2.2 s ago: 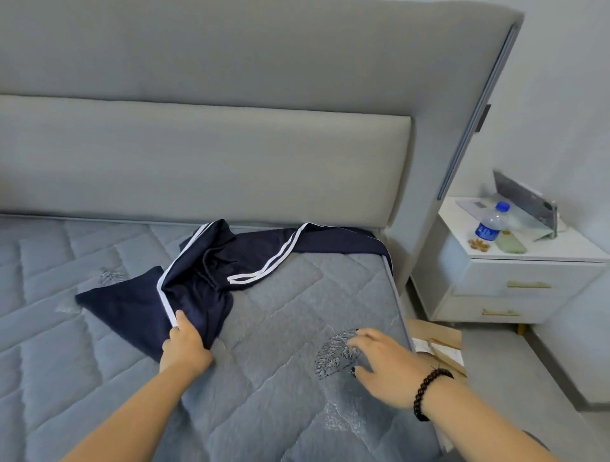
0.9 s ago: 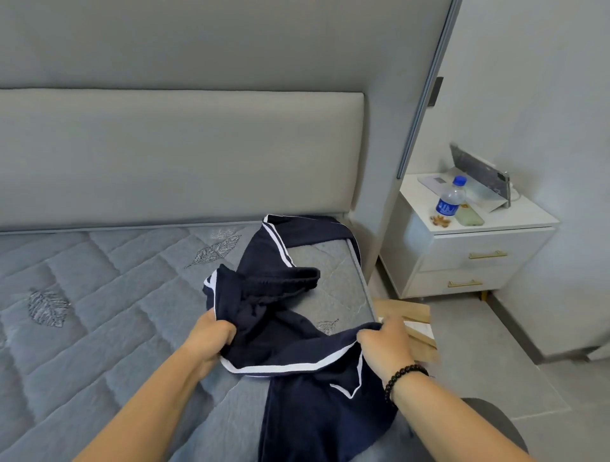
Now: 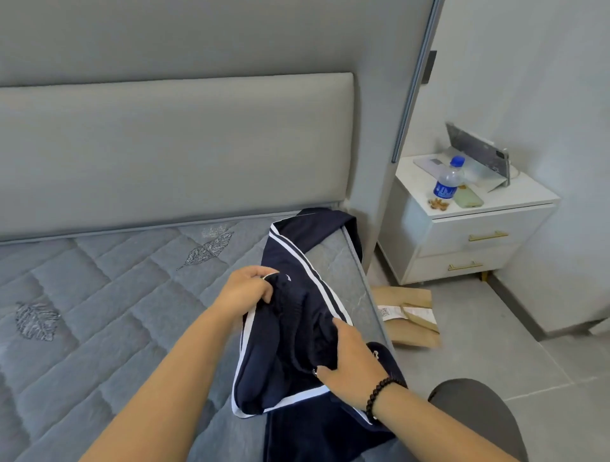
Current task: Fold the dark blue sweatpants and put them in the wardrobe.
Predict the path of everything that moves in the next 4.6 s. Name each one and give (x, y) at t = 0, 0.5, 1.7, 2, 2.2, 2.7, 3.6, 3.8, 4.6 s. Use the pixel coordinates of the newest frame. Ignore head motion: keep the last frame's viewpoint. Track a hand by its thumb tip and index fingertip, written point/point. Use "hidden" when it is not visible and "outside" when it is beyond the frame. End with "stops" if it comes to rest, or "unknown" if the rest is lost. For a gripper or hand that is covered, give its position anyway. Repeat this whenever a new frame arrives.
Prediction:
dark blue sweatpants with white stripes: (294, 343) (385, 309) hidden hidden hidden hidden hidden outside hidden
left hand: (262, 302)/(281, 282) (429, 184)/(472, 158) unknown
right hand: (314, 363)/(326, 318) (368, 306)/(368, 292) unknown

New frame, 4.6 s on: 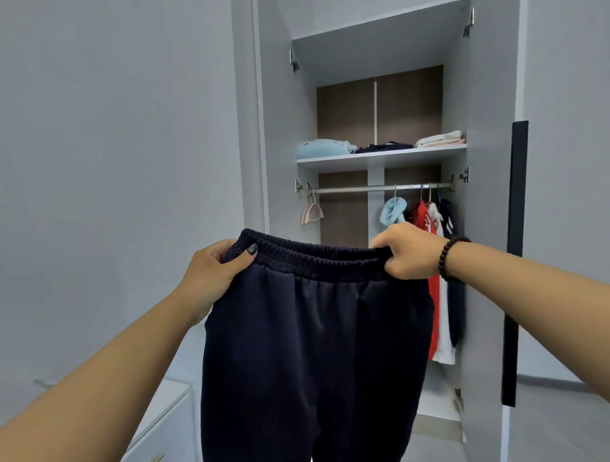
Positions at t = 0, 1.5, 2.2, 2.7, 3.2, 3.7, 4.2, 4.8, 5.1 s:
dark blue sweatpants with white stripes: (316, 362) (206, 351) (234, 375) outside outside outside outside outside outside
left hand: (255, 246)/(259, 249) (196, 264)/(211, 267) (197, 255)/(207, 264) (113, 300)/(121, 297) (212, 302)/(196, 297) outside outside outside outside
right hand: (395, 261)/(392, 268) (247, 266)/(220, 266) (244, 263)/(267, 262) (163, 272)/(169, 248) (225, 248)/(205, 286) outside outside outside outside

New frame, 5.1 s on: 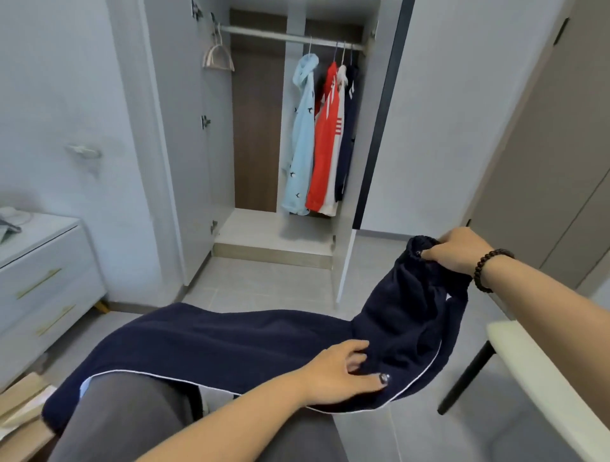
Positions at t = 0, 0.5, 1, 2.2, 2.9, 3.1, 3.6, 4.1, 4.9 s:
dark blue sweatpants with white stripes: (272, 348) (255, 349) (149, 312) (112, 292) (136, 333) (139, 334) (158, 330) (209, 320) (232, 351)
left hand: (387, 378)/(368, 344) (192, 297)/(202, 283) (134, 326)/(126, 334) (59, 266)/(89, 263) (76, 399)/(86, 395) (90, 394)/(101, 404) (73, 369)/(79, 357) (107, 341)/(102, 326) (120, 371)/(90, 393)
right hand: (421, 256)/(438, 261) (306, 238)/(317, 236) (137, 172)/(141, 180) (175, 324)/(158, 278) (206, 336)/(197, 340) (194, 362)/(193, 349) (242, 320)/(224, 300) (326, 310)/(299, 288) (335, 358)/(319, 362)

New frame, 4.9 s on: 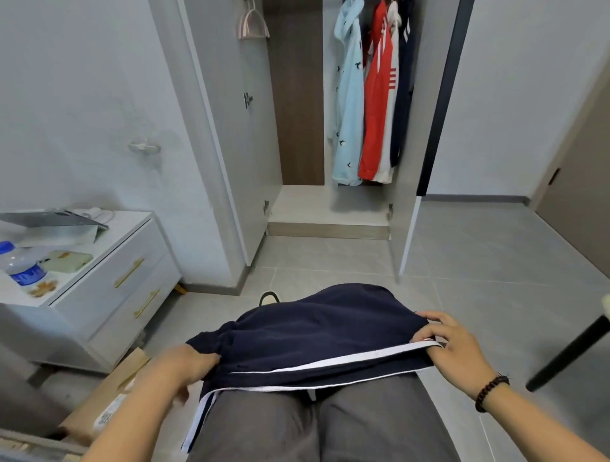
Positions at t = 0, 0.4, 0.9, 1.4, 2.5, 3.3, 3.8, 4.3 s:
dark blue sweatpants with white stripes: (315, 338) (318, 337) (324, 336) (320, 339) (289, 334) (241, 338) (290, 350) (283, 353)
left hand: (215, 356)/(192, 375) (265, 305)/(241, 308) (355, 288)/(345, 295) (347, 294)/(334, 297) (250, 302)/(247, 287) (165, 345)/(170, 347) unknown
right hand: (426, 345)/(411, 351) (424, 362)/(411, 349) (407, 346)/(394, 332) (386, 333)/(389, 316) (317, 316)/(311, 317) (231, 370)/(233, 355) (343, 309)/(351, 311) (340, 328)/(341, 321)

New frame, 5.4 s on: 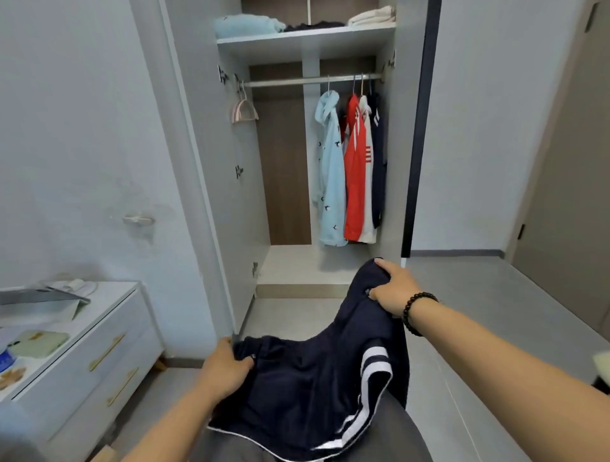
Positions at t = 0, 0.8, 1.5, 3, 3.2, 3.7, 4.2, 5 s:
dark blue sweatpants with white stripes: (319, 376) (309, 340) (282, 315) (270, 390) (285, 378) (340, 409) (291, 431) (242, 446)
left hand: (255, 356)/(234, 339) (272, 293)/(282, 294) (262, 269)/(272, 269) (303, 303)/(278, 319) (380, 333)/(349, 352) (478, 337)/(435, 362) (217, 421)/(204, 461) (179, 394)/(180, 398)
right hand: (371, 290)/(372, 261) (316, 269)/(312, 262) (286, 283)/(280, 269) (329, 279)/(318, 282) (368, 291)/(360, 296) (472, 295)/(464, 303) (272, 329)/(259, 333) (278, 400)/(286, 383)

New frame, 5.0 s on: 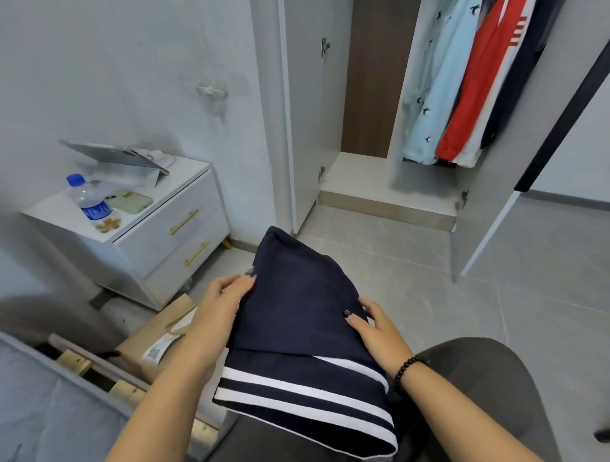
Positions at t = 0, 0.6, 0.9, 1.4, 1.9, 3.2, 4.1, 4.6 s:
dark blue sweatpants with white stripes: (303, 343) (307, 343) (332, 313) (364, 219) (427, 72) outside outside outside
left hand: (247, 281)/(248, 284) (279, 308)/(275, 320) (293, 279)/(295, 290) (330, 185)/(325, 195) (392, 34)/(389, 52) outside outside outside
right hand: (344, 312)/(351, 297) (351, 333)/(338, 331) (375, 301)/(368, 290) (397, 213)/(400, 205) (465, 75)/(464, 74) outside outside outside

